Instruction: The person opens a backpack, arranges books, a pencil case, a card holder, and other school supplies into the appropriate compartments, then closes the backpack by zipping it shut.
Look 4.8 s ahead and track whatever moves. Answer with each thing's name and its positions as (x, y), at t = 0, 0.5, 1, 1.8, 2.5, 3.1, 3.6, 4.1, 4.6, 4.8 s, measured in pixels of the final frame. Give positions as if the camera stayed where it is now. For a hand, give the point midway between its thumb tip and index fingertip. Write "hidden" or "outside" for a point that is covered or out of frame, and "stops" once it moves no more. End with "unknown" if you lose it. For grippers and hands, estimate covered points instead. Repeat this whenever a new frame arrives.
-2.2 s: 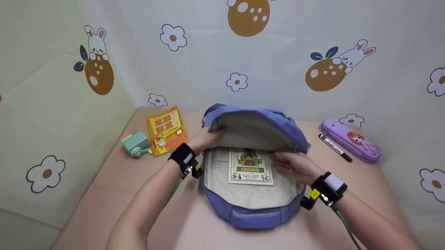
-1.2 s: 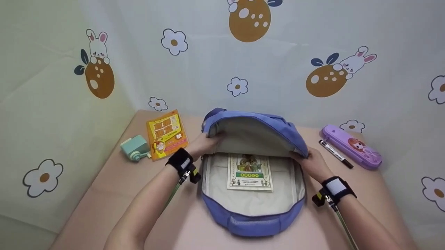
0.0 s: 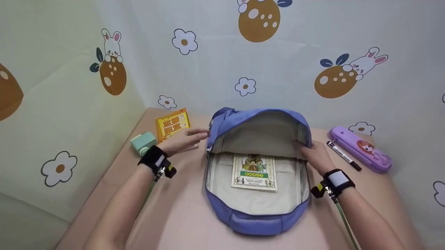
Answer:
orange and yellow book: (174, 128) (175, 130) (180, 131) (184, 131) (186, 130) (188, 120) (189, 102) (252, 125) (275, 190) (265, 195)
left hand: (205, 135) (179, 141) (189, 140) (181, 136) (168, 131) (173, 122) (175, 108) (226, 126) (255, 183) (249, 189)

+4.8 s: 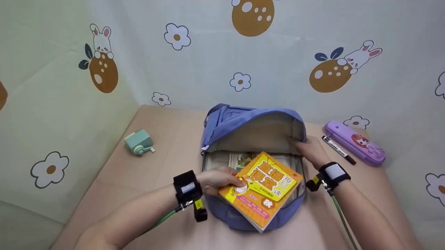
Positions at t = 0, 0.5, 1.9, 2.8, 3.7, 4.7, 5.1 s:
orange and yellow book: (261, 191) (250, 180) (250, 166) (248, 171) (248, 171) hidden hidden
left hand: (245, 186) (237, 178) (232, 164) (210, 142) (207, 149) (207, 162) (207, 164)
right hand: (286, 143) (288, 142) (288, 144) (289, 145) (299, 153) (295, 170) (296, 175)

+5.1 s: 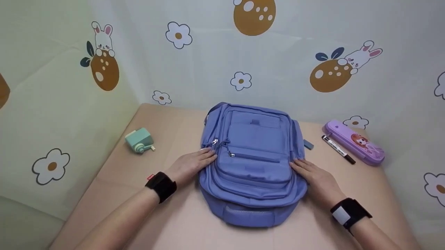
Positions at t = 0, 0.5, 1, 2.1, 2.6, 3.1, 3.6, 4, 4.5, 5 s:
left hand: (207, 162) (206, 165) (204, 162) (216, 147) (199, 148) (200, 152) stops
right hand: (296, 173) (296, 174) (292, 178) (297, 166) (296, 167) (296, 166) (290, 154) (234, 148) (209, 156) (207, 152)

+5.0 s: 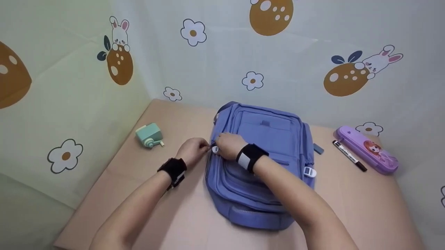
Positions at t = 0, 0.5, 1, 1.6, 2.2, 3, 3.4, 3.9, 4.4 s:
left hand: (206, 150) (204, 161) (204, 164) (203, 165) (199, 182) (200, 181) (200, 187) (214, 203) (214, 203)
right hand: (216, 151) (215, 151) (215, 154) (218, 167) (217, 167) (241, 202) (240, 194) (241, 192) (264, 203)

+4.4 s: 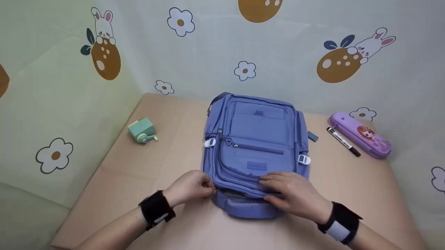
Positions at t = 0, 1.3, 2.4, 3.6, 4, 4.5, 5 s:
left hand: (210, 195) (235, 206) (240, 208) (232, 191) (221, 185) stops
right hand: (259, 192) (281, 193) (296, 190) (295, 188) (295, 188) (280, 208) (273, 207)

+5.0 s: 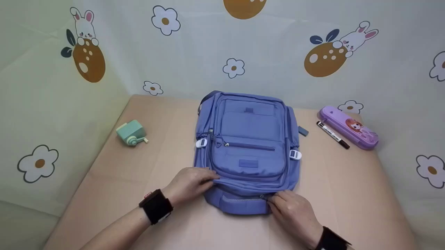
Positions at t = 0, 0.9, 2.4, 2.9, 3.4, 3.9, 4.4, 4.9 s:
left hand: (214, 182) (214, 183) (256, 196) (255, 195) (256, 194) (280, 194) stops
right hand: (267, 203) (268, 204) (288, 198) (300, 188) (303, 177) (303, 179) (303, 176) (300, 162)

